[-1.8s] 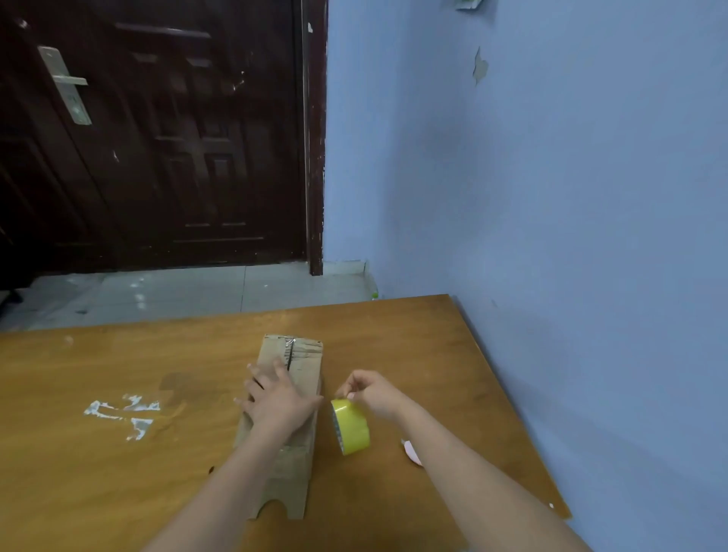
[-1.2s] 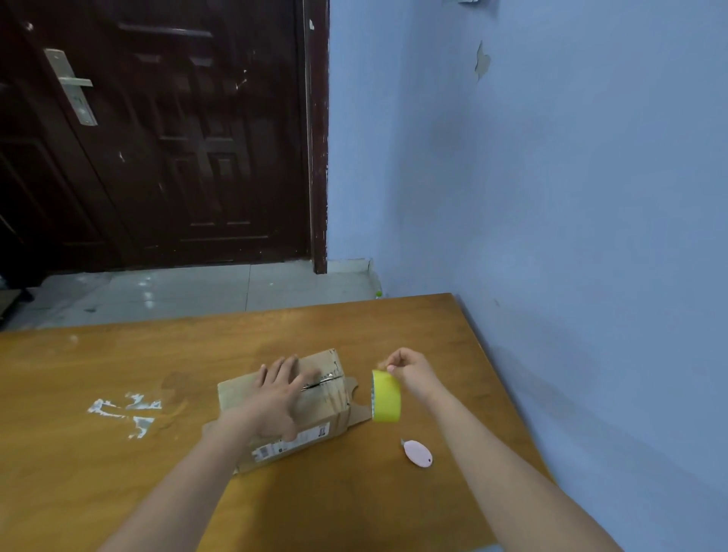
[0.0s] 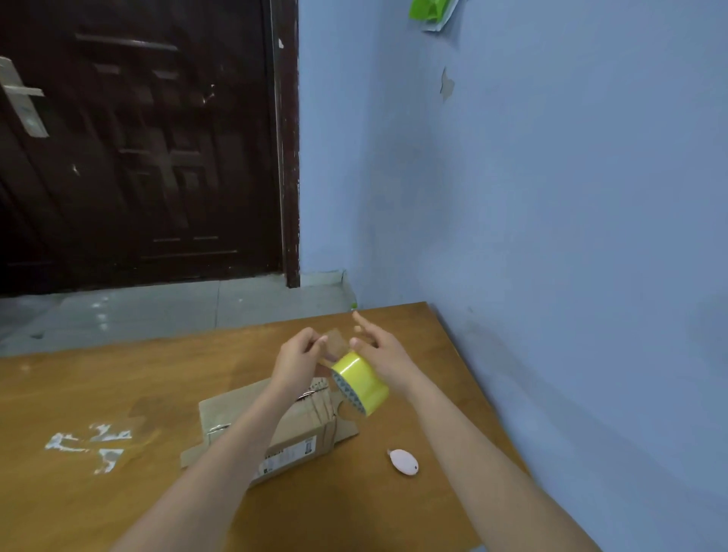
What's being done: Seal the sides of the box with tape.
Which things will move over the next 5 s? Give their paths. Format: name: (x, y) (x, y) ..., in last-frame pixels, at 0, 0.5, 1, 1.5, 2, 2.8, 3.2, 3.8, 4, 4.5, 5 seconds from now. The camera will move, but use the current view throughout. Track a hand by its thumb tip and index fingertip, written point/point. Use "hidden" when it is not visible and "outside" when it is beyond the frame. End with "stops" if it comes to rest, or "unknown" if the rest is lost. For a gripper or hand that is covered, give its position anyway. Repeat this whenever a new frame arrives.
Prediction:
yellow tape roll: (359, 382) (346, 356) (345, 376) (343, 382) (343, 385) (340, 370) (338, 391) (335, 402) (337, 405) stops
left hand: (322, 340)/(321, 354) (315, 322)/(314, 333) (323, 341)/(321, 354) (322, 339)/(324, 353) (325, 344)/(322, 358) (321, 341)/(322, 353) (311, 346)/(310, 360) (307, 351)/(305, 364) (309, 353)/(309, 366) (310, 355)/(304, 370) (310, 357)/(305, 373)
right hand: (350, 340)/(349, 317) (348, 336)/(338, 350) (343, 354)/(336, 371) (338, 353)/(336, 374) (333, 379)/(330, 377) (321, 387)/(333, 375) (317, 403)/(328, 392) (318, 412)/(322, 402) (319, 408)/(325, 403) (317, 409)/(324, 403) (316, 414)/(325, 405)

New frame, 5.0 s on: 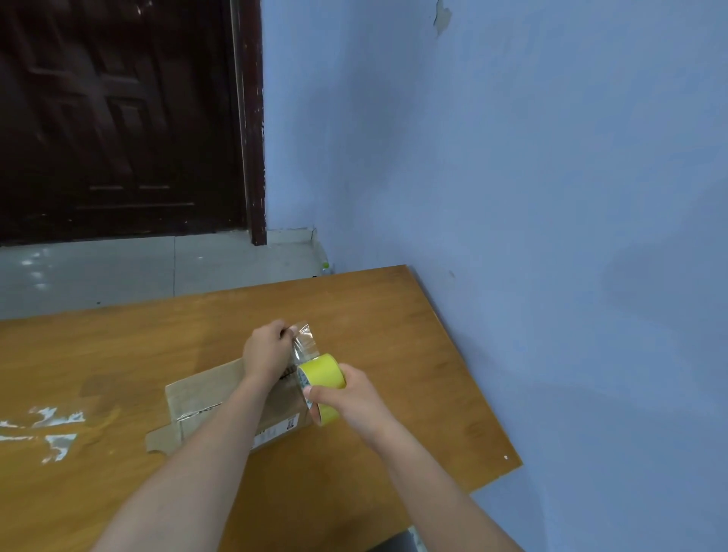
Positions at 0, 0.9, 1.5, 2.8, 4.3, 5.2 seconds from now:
yellow tape roll: (322, 386) (328, 403) (331, 409) (335, 424) (334, 427) (323, 430)
left hand: (290, 328)/(284, 345) (290, 329)/(284, 346) (286, 324)/(283, 343) (286, 325)/(283, 341) (286, 341)/(274, 345) (259, 315)/(256, 303)
right hand: (302, 394)/(312, 384) (309, 409)/(318, 401) (311, 416)/(318, 407) (314, 426)/(321, 416) (313, 428)/(318, 421) (302, 432)/(309, 423)

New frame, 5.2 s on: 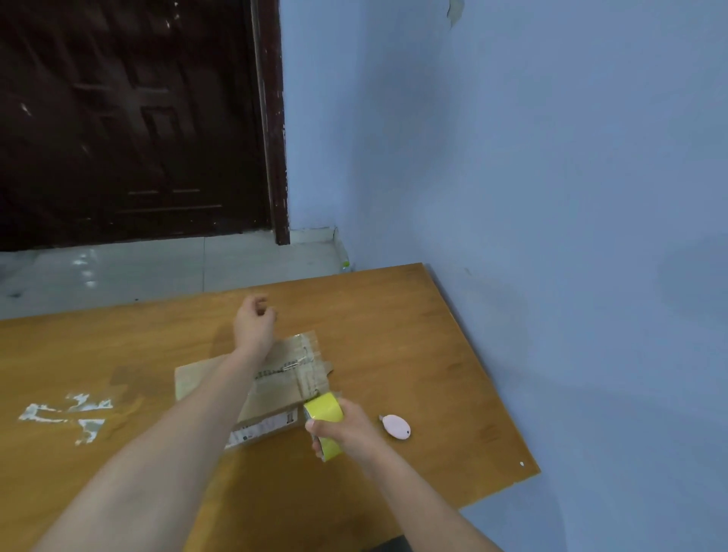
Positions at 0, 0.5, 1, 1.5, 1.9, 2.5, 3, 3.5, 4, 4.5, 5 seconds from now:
brown cardboard box: (259, 387) (232, 390) (231, 391) (241, 389) (254, 382) (255, 384) (253, 382) (260, 385) (262, 386) (263, 387) (271, 388)
yellow tape roll: (325, 426) (315, 420) (314, 422) (316, 416) (314, 418) (310, 427) (305, 439) (315, 435) (317, 438) (316, 441) (321, 444)
left hand: (269, 312)/(267, 301) (289, 377)/(298, 358) (295, 376)/(296, 348) (293, 374)/(295, 347) (292, 375)/(293, 348) (290, 378)/(293, 351) (292, 376)/(293, 350) (293, 375)/(293, 348) (298, 394)/(302, 376) (316, 422)/(301, 368) (329, 437)/(303, 364)
right hand: (305, 426)/(312, 418) (298, 424)/(304, 420) (296, 421)/(299, 417) (297, 422)/(302, 420) (296, 420)/(302, 420) (290, 423)/(293, 423) (285, 421)/(290, 431) (294, 418)/(299, 434) (309, 435)/(301, 440) (309, 430)/(305, 446) (313, 435)/(317, 443)

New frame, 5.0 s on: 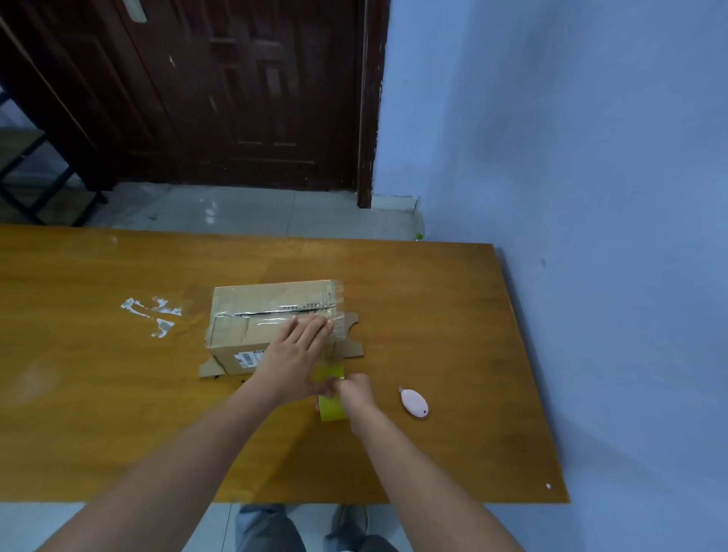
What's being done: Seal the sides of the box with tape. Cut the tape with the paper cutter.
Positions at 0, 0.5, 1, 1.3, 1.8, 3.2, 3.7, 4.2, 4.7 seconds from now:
pink oval paper cutter: (414, 403) (414, 403) (409, 397) (379, 371) (347, 361) (334, 360) (338, 359) (339, 357) (343, 363)
right hand: (326, 384)/(327, 392) (360, 366)/(360, 377) (400, 396)/(411, 388) (363, 367)/(369, 363) (331, 362)/(347, 347) (318, 360)/(337, 347) (321, 356)/(342, 346) (322, 356)/(342, 344) (325, 362)/(348, 352)

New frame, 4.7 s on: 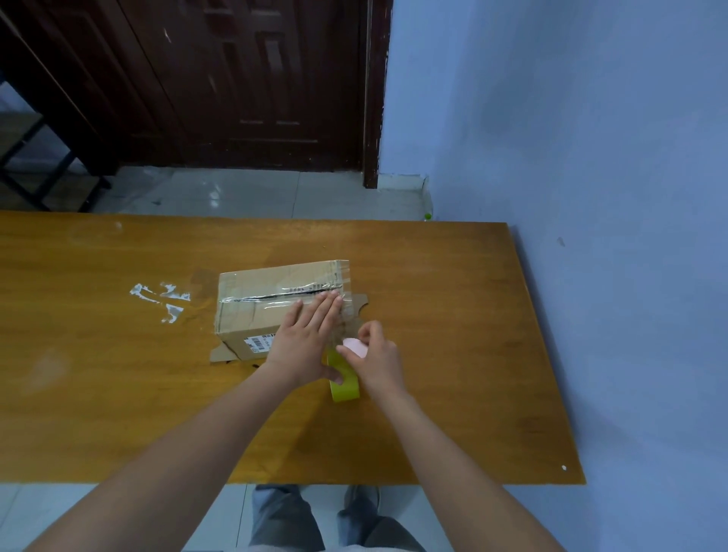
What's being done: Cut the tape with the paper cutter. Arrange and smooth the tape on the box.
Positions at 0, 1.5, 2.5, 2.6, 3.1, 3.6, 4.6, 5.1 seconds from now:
brown cardboard box: (282, 308) (283, 309) (281, 310) (281, 310) (273, 311) (259, 305) (254, 307) (253, 304)
yellow tape roll: (344, 377) (340, 380) (334, 388) (333, 390) (372, 355) (393, 326) (359, 348) (359, 348)
pink oval paper cutter: (355, 347) (407, 386) stops
left hand: (348, 375)/(335, 293) (350, 379)/(336, 295) (331, 329)/(336, 302) (331, 330)/(336, 302) (321, 338)/(329, 309) (308, 331)/(318, 304) (300, 321)/(316, 307) (294, 315)/(307, 282)
right hand: (337, 347)/(360, 336) (338, 353)/(340, 351) (345, 367)/(345, 366) (342, 371)/(340, 367) (394, 323)/(388, 323) (394, 324)/(387, 320) (377, 295)/(390, 281) (311, 286)/(318, 266)

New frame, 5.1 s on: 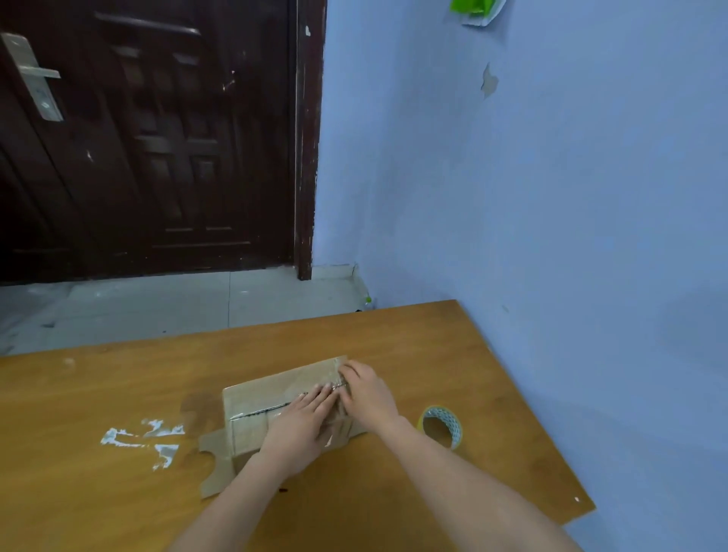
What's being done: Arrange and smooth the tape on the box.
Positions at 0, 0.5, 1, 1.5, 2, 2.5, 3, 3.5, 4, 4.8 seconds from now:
left hand: (335, 418)/(339, 382) (335, 401)/(330, 403) (334, 406)/(335, 375) (334, 406)/(335, 374) (334, 405)/(334, 373) (334, 405)/(334, 375) (334, 405)/(336, 374) (334, 404)/(334, 374) (333, 406)/(334, 376) (329, 432)/(332, 382)
right hand: (341, 385)/(340, 364) (338, 392)/(336, 363) (350, 380)/(341, 371) (342, 384)/(341, 378) (345, 388)/(340, 377) (341, 388)/(338, 371) (344, 394)/(344, 386) (345, 398)/(341, 392) (357, 398)/(345, 397) (362, 397)/(346, 394)

